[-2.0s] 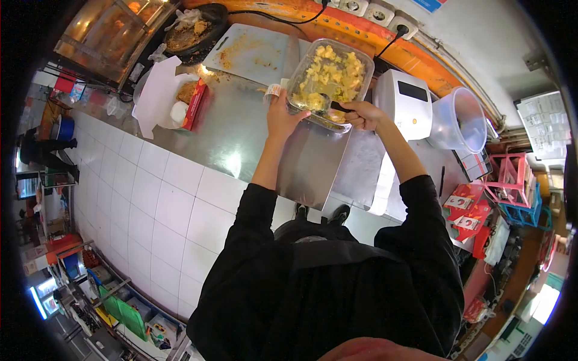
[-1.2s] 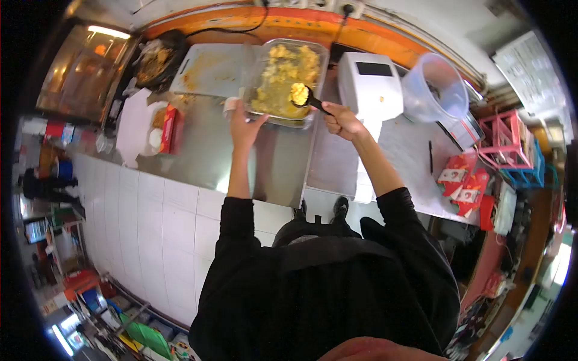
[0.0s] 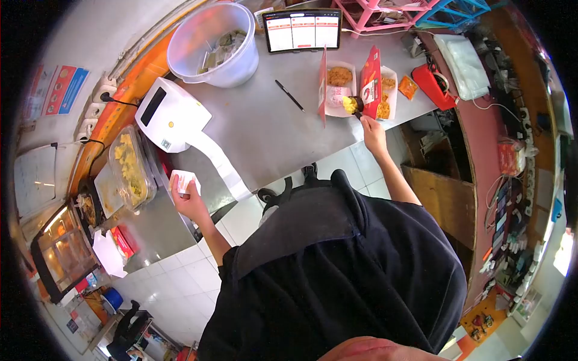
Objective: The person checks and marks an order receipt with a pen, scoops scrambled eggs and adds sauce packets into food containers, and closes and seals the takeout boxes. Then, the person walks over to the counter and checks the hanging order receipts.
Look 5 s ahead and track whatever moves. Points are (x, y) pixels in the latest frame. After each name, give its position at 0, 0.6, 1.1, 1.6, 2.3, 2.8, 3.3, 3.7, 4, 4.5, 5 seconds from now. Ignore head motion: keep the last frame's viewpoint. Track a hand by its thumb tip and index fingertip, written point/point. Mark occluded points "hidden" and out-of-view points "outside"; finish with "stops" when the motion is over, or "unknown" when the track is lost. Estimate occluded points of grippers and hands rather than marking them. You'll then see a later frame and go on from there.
black plastic scoop: (354, 106) (302, 106) (133, 183) stops
order receipt with orange highlights: (184, 182) (160, 237) (112, 264) (93, 254) (94, 223) (134, 185) (384, 168) (488, 218) (486, 189) (493, 197) (492, 195)
left hand: (191, 181)/(176, 175) (160, 233)/(152, 231) (125, 263)/(107, 258) (107, 250)/(84, 251) (115, 218)/(83, 218) (166, 191)/(122, 175) (386, 181)/(384, 152) (476, 234)/(486, 223) (481, 199)/(486, 190) (487, 207)/(491, 195) (486, 206)/(489, 194)
right hand: (362, 118)/(362, 114) (313, 127)/(305, 127) (133, 189)/(139, 180) (206, 49)/(209, 42) (198, 68)/(191, 46) (262, 40)/(262, 35) (411, 169)/(414, 150) (461, 252)/(465, 247) (495, 252)/(497, 251) (500, 257)/(500, 256) (496, 252)/(498, 252)

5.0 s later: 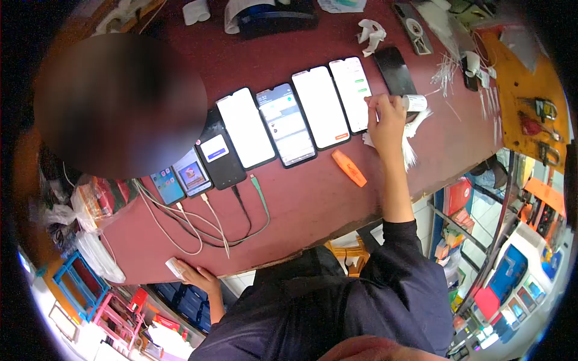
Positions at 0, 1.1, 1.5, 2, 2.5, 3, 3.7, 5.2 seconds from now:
order receipt with orange highlights: (175, 268) (254, 350) (258, 358) outside outside (227, 357) outside (306, 355)
long white printed receipt strip: (223, 344) (223, 344) (223, 344) (231, 343) (239, 352) (236, 335) hidden hidden
left hand: (199, 267)/(178, 261) (263, 349)/(258, 348) (277, 351)/(276, 351) outside/(255, 360) outside (227, 356)/(226, 357) (237, 360)/(236, 360) (301, 356)/(308, 354)
right hand: (371, 105)/(371, 101) (271, 313)/(269, 310) (234, 353)/(232, 353) (215, 360)/(205, 357) outside (225, 356)/(222, 357) (209, 315)/(207, 306) outside

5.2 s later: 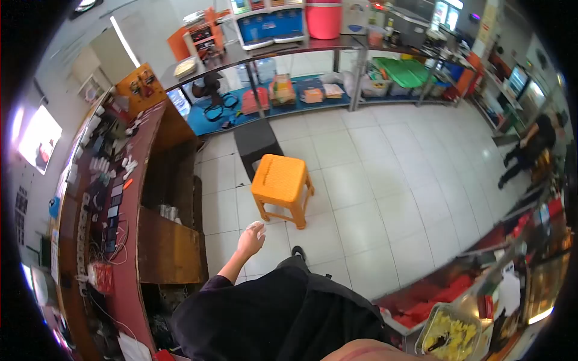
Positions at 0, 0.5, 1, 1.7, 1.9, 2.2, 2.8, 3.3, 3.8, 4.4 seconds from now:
partly empty clear tray of scrambled eggs: (450, 336) (326, 150) (206, 135) (227, 57) (223, 54) (227, 55) stops
black plastic scoop: (439, 342) (331, 157) (213, 140) (231, 58) hidden hidden hidden (222, 53) (204, 60) (187, 68)
order receipt with orange highlights: (256, 227) (231, 193) (159, 197) (159, 131) (160, 118) (161, 106) (159, 109) (160, 108) (163, 93) hidden
left hand: (264, 236)/(263, 225) (243, 199)/(233, 188) (164, 195)/(159, 197) (161, 129)/(158, 132) (163, 116)/(160, 119) (165, 105)/(162, 107) (162, 107)/(159, 109) (164, 107)/(161, 108) (167, 92)/(164, 92) (176, 71)/(177, 75)
right hand: (439, 326)/(440, 325) (347, 167)/(347, 159) (227, 136)/(226, 138) (235, 59)/(237, 60) (229, 56)/(229, 55) (230, 58)/(232, 57) (230, 59)/(232, 57) (225, 53)/(227, 53) (200, 53)/(200, 54) (191, 62)/(197, 63)

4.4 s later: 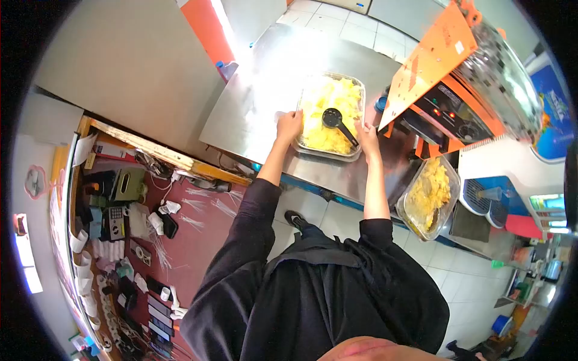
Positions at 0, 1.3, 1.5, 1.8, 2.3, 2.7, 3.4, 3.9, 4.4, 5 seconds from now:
full tray of scrambled eggs with plastic wrap: (331, 116) (237, 356) outside outside outside outside outside stops
black plastic scoop: (334, 120) (257, 357) outside outside outside outside outside stops
left hand: (301, 110)/(298, 115) outside outside outside outside outside outside outside outside outside
right hand: (356, 122)/(366, 123) (262, 333)/(266, 327) outside outside outside outside outside outside outside outside

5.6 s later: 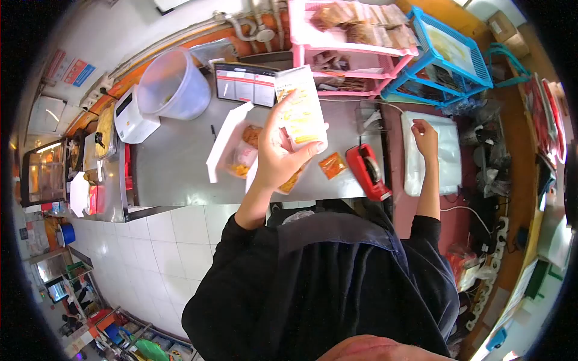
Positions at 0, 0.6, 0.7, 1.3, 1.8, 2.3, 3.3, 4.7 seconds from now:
order receipt with orange highlights: (301, 108) (370, 100) (373, 100) (359, 107) (335, 110) (339, 107) (364, 96) (167, 325)
orange-red sauce packet: hidden hidden hidden hidden hidden (369, 106) hidden (192, 335)
left hand: (323, 145)/(298, 94) (380, 115)/(374, 100) (382, 117)/(377, 102) (373, 124)/(355, 90) (351, 131)/(341, 104) (355, 129)/(343, 100) (380, 117)/(371, 90) (194, 330)/(148, 324)
right hand: (414, 127)/(415, 120) (421, 104)/(420, 100) (413, 95)/(413, 88) (398, 87)/(398, 84) (407, 90)/(407, 85) (361, 123)/(351, 117) (400, 89)/(398, 83) (229, 271)/(228, 264)

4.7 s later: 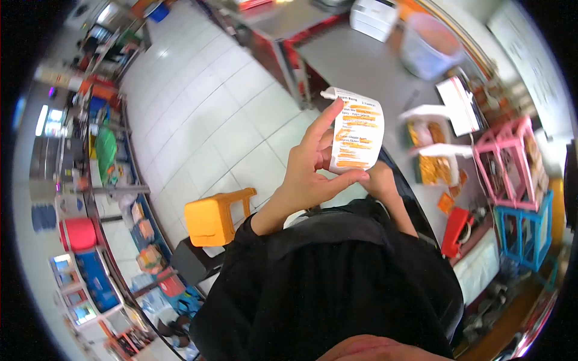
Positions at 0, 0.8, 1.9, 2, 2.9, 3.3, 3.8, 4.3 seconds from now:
order receipt with orange highlights: (356, 132) (89, 106) (63, 179) (66, 184) (84, 182) (86, 181) stops
left hand: (364, 176)/(325, 96) (94, 106)/(88, 101) (64, 173)/(62, 179) (66, 179)/(65, 185) (83, 180)/(84, 185) (84, 179)/(86, 183) stops
right hand: (356, 175)/(360, 170) (180, 113)/(181, 109) (69, 165)/(70, 167) (66, 171)/(67, 173) (79, 183)/(79, 185) stops

